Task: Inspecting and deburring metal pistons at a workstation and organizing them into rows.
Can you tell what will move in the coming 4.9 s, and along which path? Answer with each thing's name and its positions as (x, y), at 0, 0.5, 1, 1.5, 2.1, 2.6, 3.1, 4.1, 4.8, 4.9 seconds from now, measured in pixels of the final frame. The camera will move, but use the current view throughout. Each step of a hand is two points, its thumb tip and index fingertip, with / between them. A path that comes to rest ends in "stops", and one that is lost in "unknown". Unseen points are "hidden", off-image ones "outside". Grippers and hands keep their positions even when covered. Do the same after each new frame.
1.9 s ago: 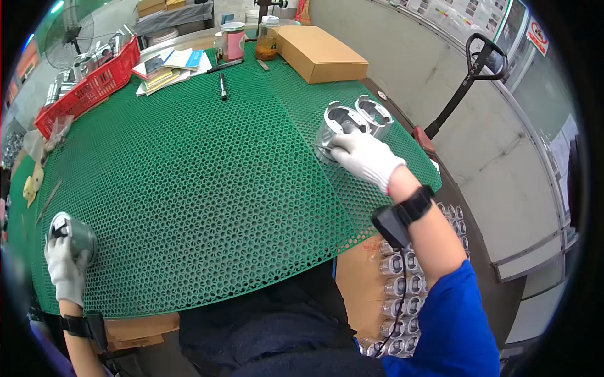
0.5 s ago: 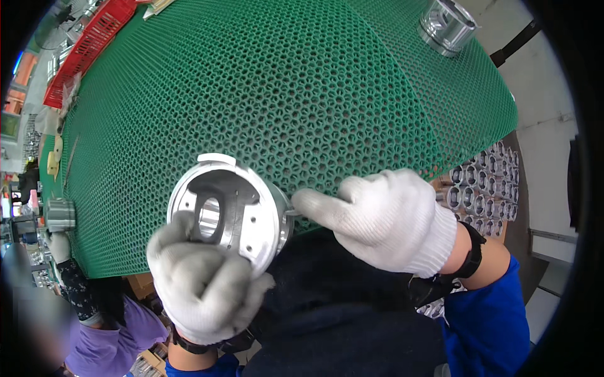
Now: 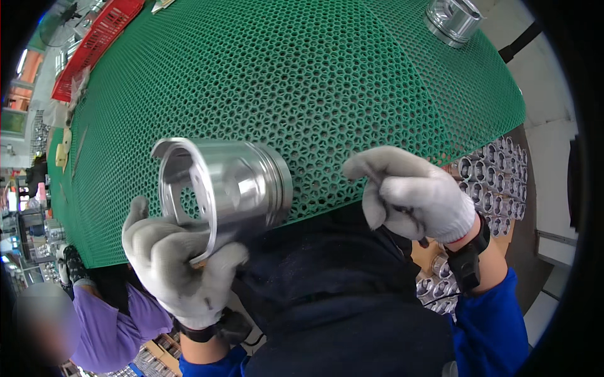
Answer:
silver metal piston: (223, 193) (238, 155) (238, 175) (239, 178) (245, 182) (279, 186) (278, 155) (241, 191) (307, 173) (306, 167)
thin metal deburring tool: (387, 193) (367, 151) (359, 169) (339, 224) (386, 203) (345, 186) (362, 180) (387, 200) (369, 194) (367, 196)
left hand: (226, 243)/(196, 247) (251, 203)/(220, 184) (282, 234)/(256, 221) (264, 240)/(246, 231) (256, 174)/(247, 114) (278, 188)/(273, 137) (257, 119)/(278, 104) (234, 177)/(231, 125) (285, 151)/(296, 119) (277, 140)/(295, 113)
right hand: (389, 185)/(348, 170) (368, 156)/(330, 128) (360, 168)/(326, 153) (339, 220)/(303, 211) (383, 201)/(349, 189) (340, 192)/(310, 171) (361, 186)/(326, 179) (370, 213)/(357, 221) (349, 207)/(371, 200) (353, 207)/(376, 198)

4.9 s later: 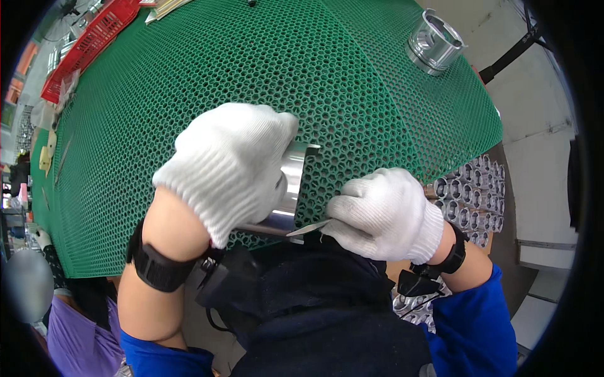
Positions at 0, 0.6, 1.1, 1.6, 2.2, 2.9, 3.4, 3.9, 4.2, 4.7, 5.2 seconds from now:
silver metal piston: (283, 193) (167, 203) (160, 198) (76, 197) stops
silver metal piston: (435, 43) (435, 43) (435, 43) (444, 45) (214, 212) (208, 215) (213, 241) (204, 201) (209, 178) (210, 209) (267, 222)
thin metal deburring tool: (340, 219) (380, 224) (387, 155) (370, 149) (347, 141) (333, 201) (328, 233) (378, 168) (327, 172) (347, 232) (347, 226)
left hand: (258, 167)/(275, 141) (158, 225)/(113, 182) (172, 245)/(144, 209) (96, 241)/(72, 215) (255, 273)/(219, 249) (237, 268)/(207, 256) (231, 287)/(200, 284) (231, 259)/(192, 240) (222, 222)/(199, 209) (170, 243)/(152, 214) (257, 215)/(257, 173)
right hand: (327, 229)/(348, 220) (349, 236)/(337, 230) (418, 148)/(389, 139) (428, 40)/(419, 42) (333, 154)/(280, 132) (316, 212)/(280, 197) (327, 236)/(297, 233) (368, 176)/(331, 164) (313, 174)/(280, 161) (347, 224)/(316, 221) (339, 235)/(334, 231)

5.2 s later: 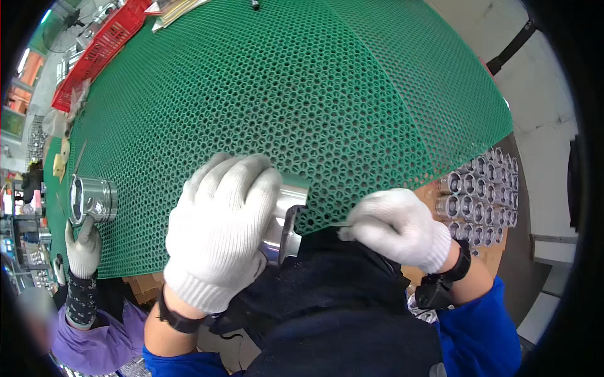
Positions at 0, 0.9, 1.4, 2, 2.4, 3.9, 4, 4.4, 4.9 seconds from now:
silver metal piston: (278, 217) (217, 188) (222, 212) (275, 210) (275, 184) hidden hidden hidden hidden
thin metal deburring tool: (363, 224) (373, 205) (364, 233) (320, 198) (342, 209) (353, 85) stops
left hand: (270, 211)/(269, 169) (194, 171)/(170, 127) (191, 230)/(164, 191) (263, 197)/(267, 158) (247, 164)/(268, 141) unknown
right hand: (351, 230)/(347, 227) (358, 223)/(357, 220) (355, 242)/(339, 248) (305, 214)/(308, 215) (314, 230)/(337, 220) (396, 336)/(398, 329) (397, 323)/(395, 310) (382, 323)/(382, 305) (384, 313)/(390, 304)

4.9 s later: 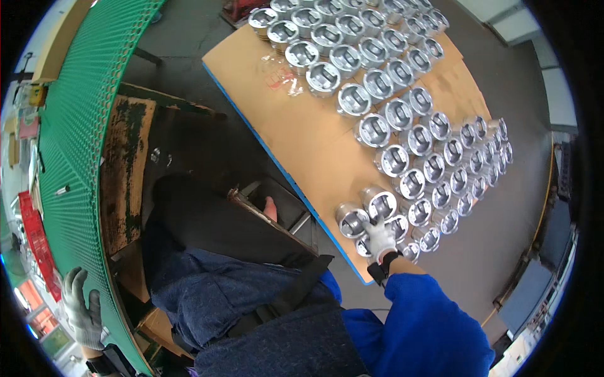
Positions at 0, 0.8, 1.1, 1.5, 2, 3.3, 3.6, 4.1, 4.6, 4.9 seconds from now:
silver metal piston: (366, 245) (357, 240) (345, 243) (72, 316) (58, 288) (61, 311) (57, 313) (66, 315) (49, 301) (48, 300)
silver metal piston: (351, 221) (347, 208) (320, 176) (53, 263) (67, 282) stops
silver metal piston: (379, 203) (374, 191) (369, 133) (18, 203) (49, 258) stops
silver metal piston: (397, 226) hidden hidden hidden (38, 253) (51, 236) stops
thin metal deburring tool: (61, 191) (61, 191) (61, 191) (61, 191) (61, 191) (77, 260) (94, 271) (84, 270) (66, 262) (80, 254)
left hand: (93, 293)/(80, 275) (129, 323)/(119, 315) (115, 312)/(103, 305) (108, 317)/(102, 310) (111, 314)/(105, 311) (86, 304)/(79, 302) (111, 321)/(98, 320) (105, 325)/(101, 329) (90, 305)/(81, 303) (97, 303)/(85, 304)
right hand: (367, 234)/(369, 219) (371, 227)/(371, 204) (396, 207)/(383, 171) (57, 269)/(43, 242) (59, 262)/(56, 264) (86, 260)/(76, 269) (102, 278)/(94, 278) (79, 266)/(93, 268) (70, 257)/(66, 261) (88, 262)/(81, 263)

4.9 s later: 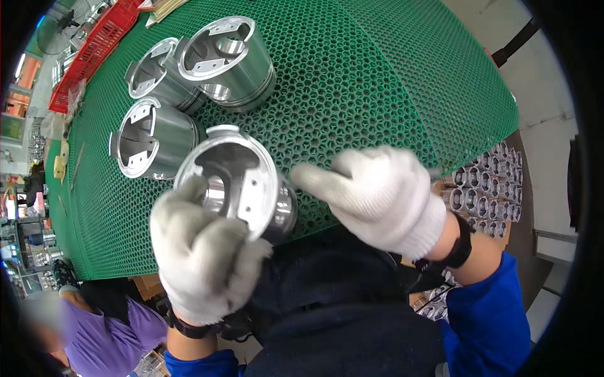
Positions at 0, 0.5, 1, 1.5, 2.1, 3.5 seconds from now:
silver metal piston: (236, 187) (243, 213) (301, 218) (295, 196) (222, 218) (215, 261)
thin metal deburring tool: (354, 179) (396, 213) (354, 209) (372, 217) (379, 254) (369, 187)
left hand: (262, 243)/(240, 231) (225, 207)/(223, 171) (292, 217)/(294, 168) (266, 172)/(293, 142) (236, 260)/(168, 209) (209, 261)/(191, 201)
right hand: (332, 190)/(311, 177) (393, 198)/(367, 225) (329, 225)/(336, 222) (349, 242)/(370, 228) (370, 259)/(359, 263) (354, 204)/(362, 199)

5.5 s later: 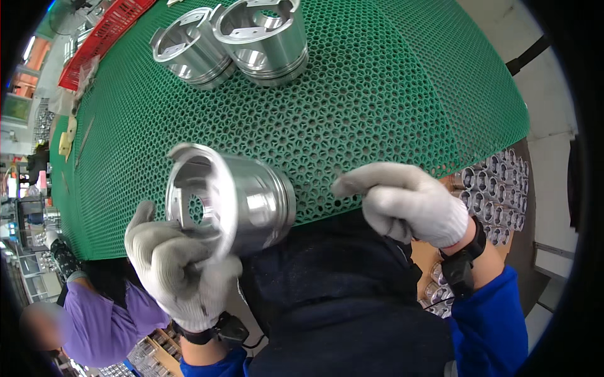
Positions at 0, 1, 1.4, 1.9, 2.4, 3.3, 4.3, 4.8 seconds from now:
silver metal piston: (229, 202) (250, 170) (263, 185) (315, 183) (281, 172) (301, 205) (197, 182) (170, 169)
thin metal deburring tool: (373, 196) (359, 192) (400, 209) (362, 217) (390, 217) (397, 204) (487, 228) (515, 239)
left hand: (240, 250)/(210, 252) (257, 243)/(244, 221) (269, 171)/(259, 121) (305, 181)/(305, 133) (252, 140)/(271, 90) (294, 185)/(296, 140) (191, 186)/(146, 134) (165, 195)/(144, 168)
right hand: (369, 197)/(335, 190) (358, 196)/(330, 190) (397, 201)/(371, 221) (336, 221)/(346, 214) (369, 229)/(386, 220) (377, 212)/(366, 220) (457, 313)/(453, 299) (485, 338)/(491, 329)

